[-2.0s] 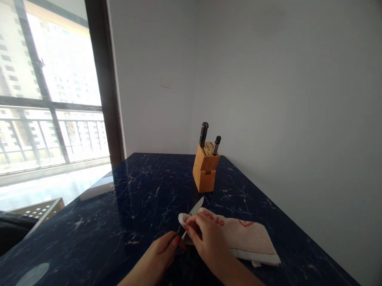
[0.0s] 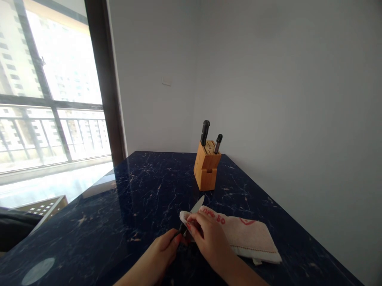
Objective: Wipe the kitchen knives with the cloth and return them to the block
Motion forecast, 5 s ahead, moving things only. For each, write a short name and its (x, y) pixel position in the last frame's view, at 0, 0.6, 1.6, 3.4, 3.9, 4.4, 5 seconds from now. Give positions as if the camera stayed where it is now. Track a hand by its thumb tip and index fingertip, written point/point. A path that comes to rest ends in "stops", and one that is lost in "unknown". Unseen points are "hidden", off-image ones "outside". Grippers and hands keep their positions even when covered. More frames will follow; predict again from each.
black-handled kitchen knife: (187, 219) (187, 220) (186, 219) (174, 208) (186, 220) stops
pink and white cloth with red print: (236, 235) (236, 235) (236, 235) (235, 237) (234, 236) (235, 242) (236, 246)
left hand: (183, 234)/(184, 245) (184, 235)/(184, 247) (182, 234)/(183, 244) (174, 220)/(172, 226) (182, 233)/(176, 236) (182, 234)/(177, 236) (184, 236)/(178, 236)
right hand: (191, 223)/(187, 224) (191, 224)/(187, 225) (193, 225)/(188, 222) (197, 217)/(193, 215) (193, 222)/(189, 222) (192, 224)/(188, 223) (194, 225)/(190, 221)

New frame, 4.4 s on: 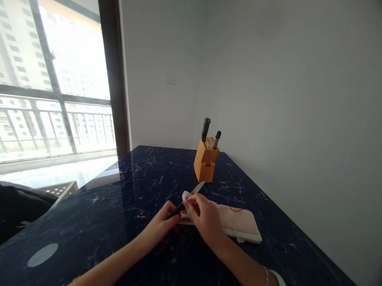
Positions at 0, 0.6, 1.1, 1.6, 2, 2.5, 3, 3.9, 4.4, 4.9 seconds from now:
right hand: (191, 204)/(188, 204) (192, 205)/(189, 202) (193, 199)/(191, 193) (195, 200)/(192, 195) (190, 207)/(186, 203) (193, 203)/(190, 199) (189, 209)/(186, 204) (189, 209)/(185, 206) (192, 207)/(188, 202) (204, 194)/(202, 191)

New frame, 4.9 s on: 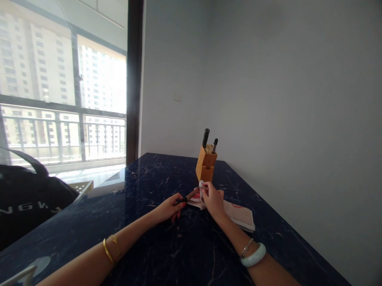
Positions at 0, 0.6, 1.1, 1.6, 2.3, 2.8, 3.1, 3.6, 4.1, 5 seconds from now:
right hand: (204, 188)/(202, 187) (201, 189)/(201, 187) (207, 185)/(206, 184) (204, 188)/(202, 186) (190, 198)/(188, 197) stops

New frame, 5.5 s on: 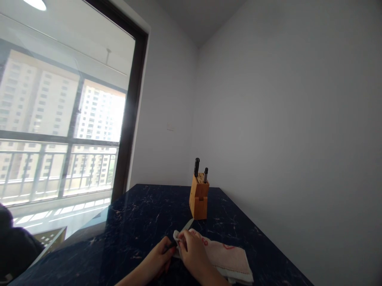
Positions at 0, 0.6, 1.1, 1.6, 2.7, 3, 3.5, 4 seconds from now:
black-handled kitchen knife: (180, 235) (180, 237) (181, 240) (180, 239) (162, 231) (157, 226) (158, 229) (172, 241)
left hand: (176, 245)/(172, 249) (175, 245)/(171, 250) (178, 253)/(172, 250) (178, 249)/(173, 249) (167, 229)/(171, 231) (158, 220)/(168, 224) (159, 224)/(166, 221) (172, 240)/(178, 230)
right hand: (184, 242)/(179, 241) (183, 241)/(179, 241) (184, 238)/(181, 235) (182, 243)/(179, 241) (179, 237)/(178, 237) (187, 228)/(192, 221) (181, 245)/(182, 244) (178, 242)/(175, 238)

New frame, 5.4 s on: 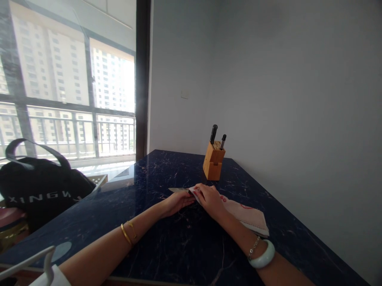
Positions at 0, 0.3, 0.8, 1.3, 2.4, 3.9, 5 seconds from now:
pink and white cloth with red print: (233, 211) (235, 211) (235, 212) (235, 211) (248, 215) (247, 215) (250, 216)
left hand: (192, 195)/(199, 193) (191, 199)/(200, 191) (191, 195)/(199, 193) (191, 194)/(197, 190) (187, 189)/(193, 187) (183, 179)/(192, 182) (186, 185)/(190, 184)
right hand: (197, 191)/(195, 192) (200, 189)/(198, 187) (197, 193)/(194, 191) (200, 193)/(195, 191) (212, 189)/(208, 189) (200, 189)/(198, 189) (211, 190)/(210, 193)

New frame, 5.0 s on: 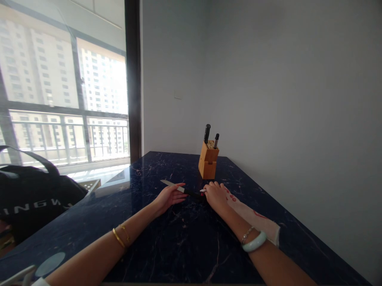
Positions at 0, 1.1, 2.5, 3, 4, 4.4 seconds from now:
black-handled kitchen knife: (182, 190) (186, 190) (175, 178) (184, 183) (227, 136) (228, 134)
pink and white cloth with red print: (244, 212) (232, 210) (230, 205) (226, 204) stops
left hand: (180, 186)/(185, 184) (184, 186)/(189, 185) (172, 177)/(178, 176) (180, 181)/(188, 178) (181, 183)/(188, 184) (182, 183)/(189, 186)
right hand: (206, 189)/(205, 192) (195, 191)/(192, 190) (194, 191)/(193, 184) (200, 176)/(196, 178) (233, 123)/(230, 130) (233, 122)/(230, 130)

